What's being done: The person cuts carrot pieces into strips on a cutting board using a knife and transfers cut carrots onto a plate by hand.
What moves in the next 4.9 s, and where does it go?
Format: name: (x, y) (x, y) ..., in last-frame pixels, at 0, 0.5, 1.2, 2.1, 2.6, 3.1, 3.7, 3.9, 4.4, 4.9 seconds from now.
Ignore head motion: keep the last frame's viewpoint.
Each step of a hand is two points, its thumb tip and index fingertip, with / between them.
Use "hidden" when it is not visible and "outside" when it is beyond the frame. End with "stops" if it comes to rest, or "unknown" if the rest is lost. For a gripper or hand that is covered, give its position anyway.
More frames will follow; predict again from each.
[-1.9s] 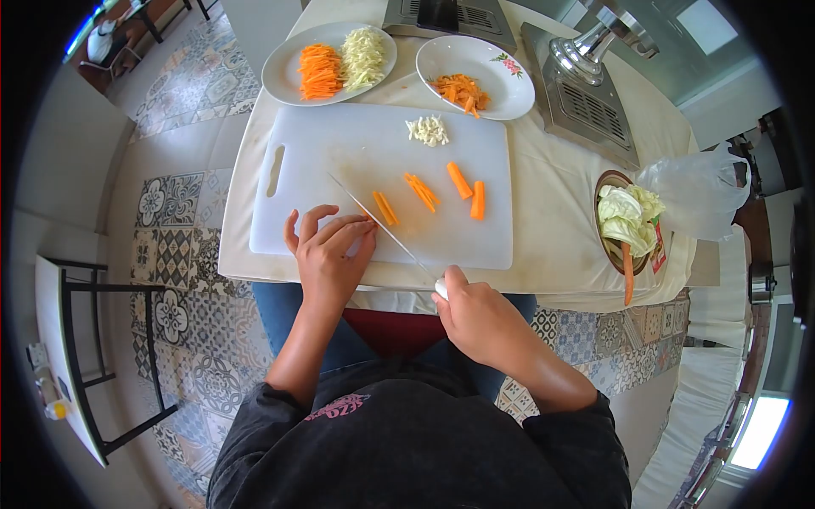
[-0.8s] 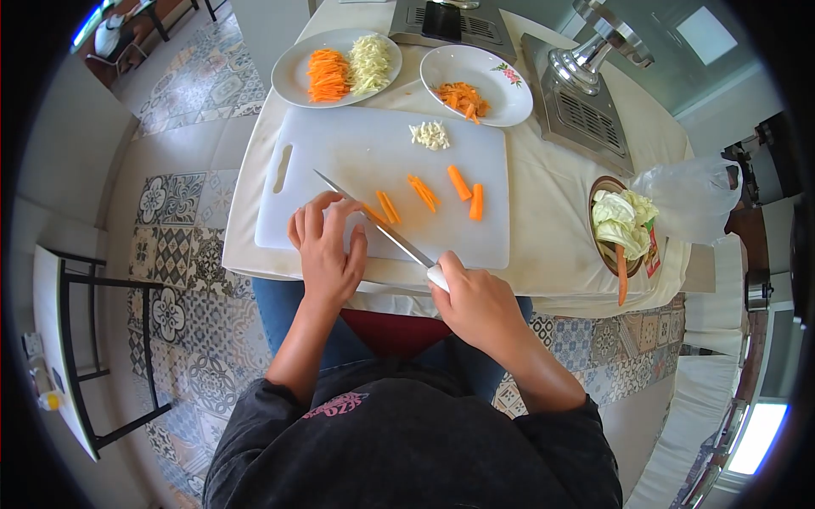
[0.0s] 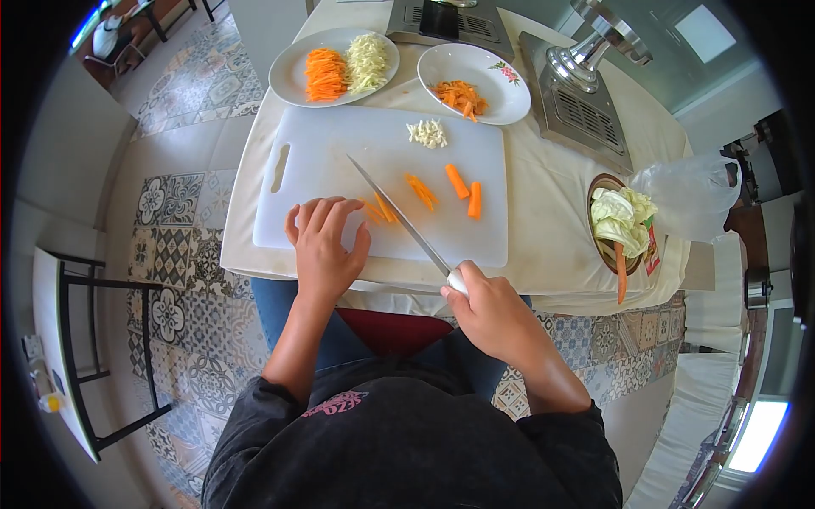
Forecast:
white-handled kitchen knife: (424, 244) (420, 249) (413, 250) (393, 242) (403, 233) (427, 245) (412, 252) (415, 256) (397, 234) (426, 252)
left hand: (359, 227)/(357, 203) (366, 229)/(370, 216) (366, 227)/(368, 217) (364, 228)/(362, 224) (366, 226)/(365, 221) (373, 227)/(374, 209) (378, 223)/(380, 213) (379, 223)/(380, 214) (377, 223)/(377, 219) (377, 223)/(375, 211)
right hand: (446, 288)/(465, 288) (444, 291)/(463, 291) (438, 292)/(459, 288) (418, 284)/(432, 279) (420, 276)/(444, 279) (440, 291)/(460, 292) (422, 295)/(441, 294) (426, 302)/(446, 301) (413, 281)/(429, 279) (441, 301)/(459, 298)

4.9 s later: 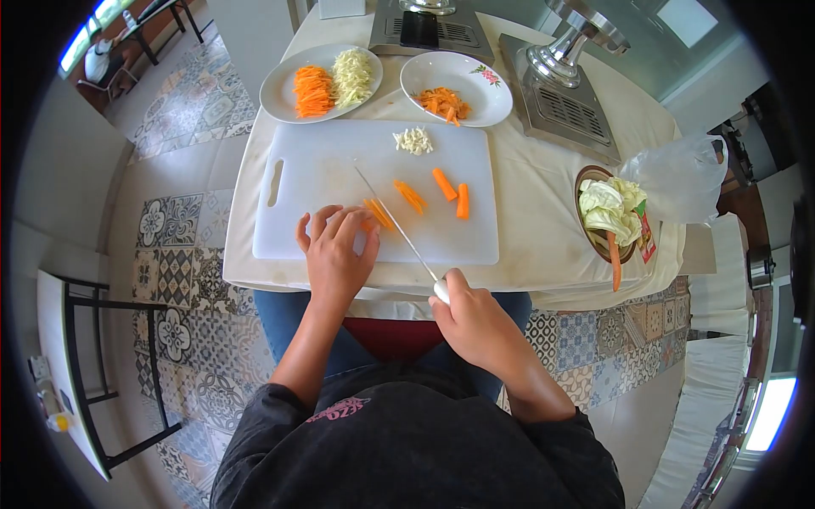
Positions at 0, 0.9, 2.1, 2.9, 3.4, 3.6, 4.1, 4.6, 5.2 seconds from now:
white-handled kitchen knife: (416, 253) (434, 245) (427, 253) (424, 236) (426, 245) (424, 243) (425, 245) (418, 241) (432, 244)
left hand: (369, 229)/(367, 217) (366, 225)/(378, 203) (372, 227)/(382, 211) (372, 227)/(377, 213) (375, 225)/(379, 210) (375, 226)/(380, 210) (376, 225)/(382, 210) (375, 228)/(376, 212) (346, 230)/(360, 197)
right hand: (434, 299)/(452, 295) (447, 289)/(466, 287) (445, 292)/(465, 291) (442, 281)/(460, 280) (445, 285)/(463, 283) (442, 282)/(460, 281) (442, 280)/(459, 281) (443, 282)/(456, 275) (450, 281)/(462, 281)

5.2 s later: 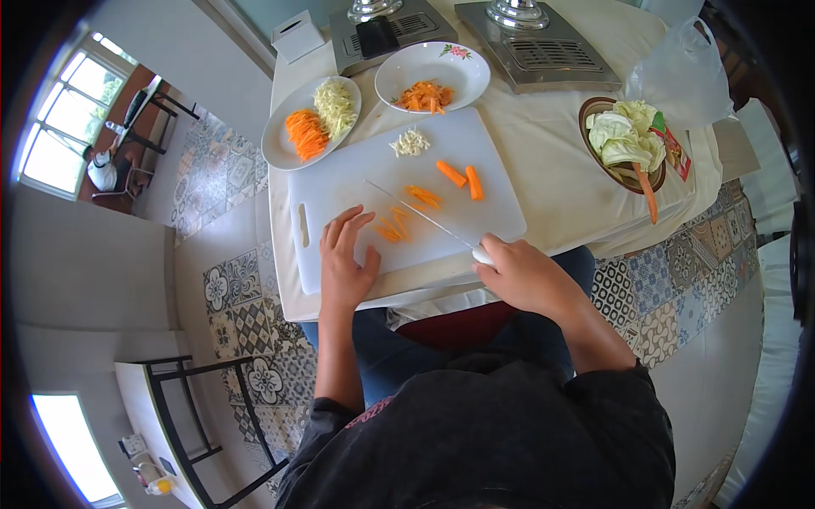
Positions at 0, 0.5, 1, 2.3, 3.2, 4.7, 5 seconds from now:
white-handled kitchen knife: (452, 235) (505, 223) (508, 226) (523, 258) (518, 302) (335, 157) (338, 158)
bunch of thin carrot strips: (395, 227) (414, 216) (418, 209) (423, 212) (424, 213) (299, 110) (302, 121)
left hand: (372, 248)/(373, 215) (401, 222)/(412, 196) (407, 220)/(422, 184) (422, 223)/(423, 202) (417, 227)/(418, 203) (292, 118)/(292, 109) (291, 121)/(292, 113)
right hand: (479, 265)/(493, 261) (522, 263)/(537, 266) (527, 267)/(537, 270) (549, 302)/(561, 304) (549, 326)/(551, 345) (337, 155)/(345, 175) (342, 151)/(348, 171)

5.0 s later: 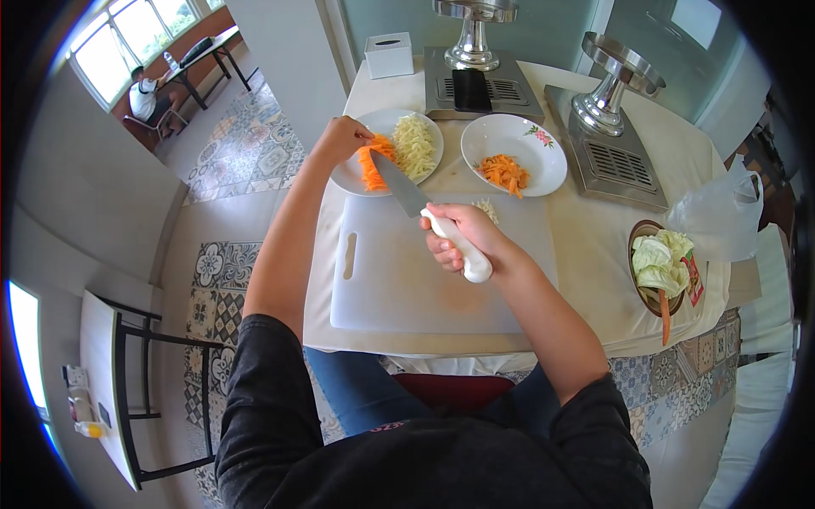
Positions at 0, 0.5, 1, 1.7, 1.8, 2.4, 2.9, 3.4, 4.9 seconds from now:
white-handled kitchen knife: (423, 209) (488, 235) (577, 199) (553, 163) (555, 162) (572, 168) (569, 169) (573, 171) (562, 176)
thick carrot piece: (510, 256) (510, 256) (510, 256) (510, 256) (510, 256) (510, 256) (510, 256) (510, 256) (461, 272)
left hand: (367, 142)/(370, 134) (344, 137)/(347, 130) (354, 165)/(352, 160) (346, 155)/(344, 152) (352, 149)/(351, 147) (414, 169)/(406, 166) (473, 202)/(469, 191) (456, 184)/(469, 178) (456, 277)/(464, 265)
right hand: (429, 204)/(428, 226) (509, 238)/(502, 266) (599, 209)/(585, 232) (569, 172)/(557, 191) (571, 174)/(559, 192) (587, 177)/(572, 195) (585, 175)/(566, 193) (590, 174)/(572, 193) (572, 183)/(559, 202)

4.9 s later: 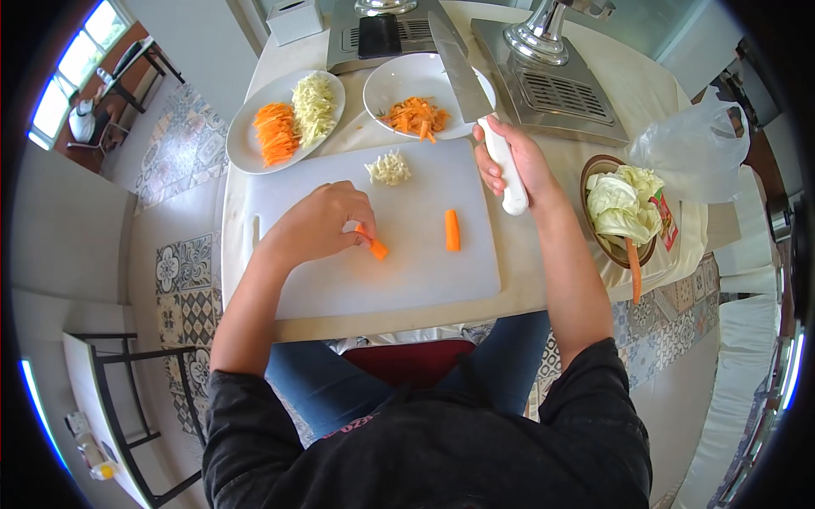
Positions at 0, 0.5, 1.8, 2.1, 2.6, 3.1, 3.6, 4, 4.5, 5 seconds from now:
white-handled kitchen knife: (478, 109) (443, 241) (407, 281) (404, 287) (409, 283) (411, 285) (426, 281) (424, 283) (417, 295) (411, 291)
left hand: (363, 248)/(369, 233) (318, 143)/(315, 138) (379, 194)/(390, 155) (375, 202)/(386, 159) (359, 207)/(383, 162) (363, 239)/(399, 179) (357, 236)/(389, 174) (357, 238)/(390, 181) (366, 198)/(386, 162) (374, 200)/(391, 169)
right hand: (492, 115)/(479, 142) (461, 288)/(474, 285) (433, 321)/(448, 321) (431, 331)/(444, 323) (430, 328)/(451, 321) (430, 324)/(449, 322) (449, 322)/(467, 320) (453, 326)/(470, 326) (442, 342)/(460, 339) (442, 334)/(454, 335)

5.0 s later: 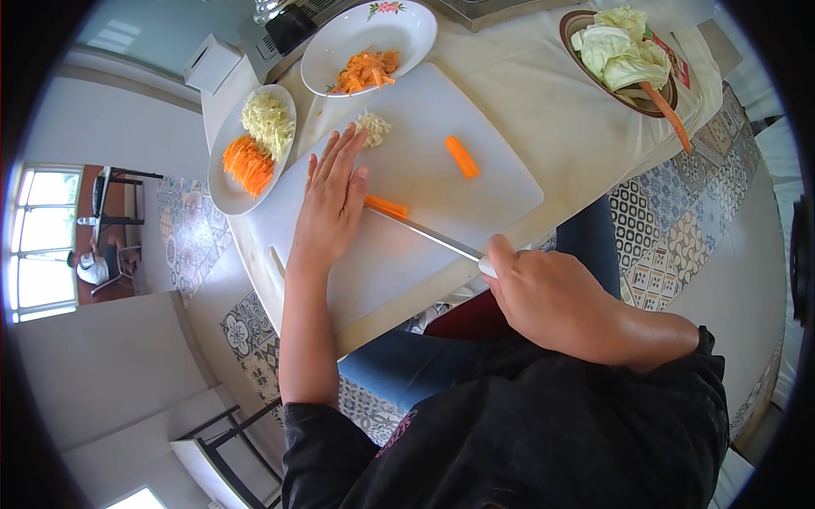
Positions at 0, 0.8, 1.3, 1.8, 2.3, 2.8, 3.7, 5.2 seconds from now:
white-handled kitchen knife: (446, 242) (448, 240) (444, 243) (445, 238) (449, 240) (472, 233) (454, 245) (442, 242)
right hand: (499, 273)/(513, 268) (499, 268)/(512, 264) (497, 279)/(504, 268) (503, 270)/(506, 260) (506, 272)/(510, 259) (524, 274)/(535, 256) (495, 281)/(518, 272) (497, 271)/(503, 265)

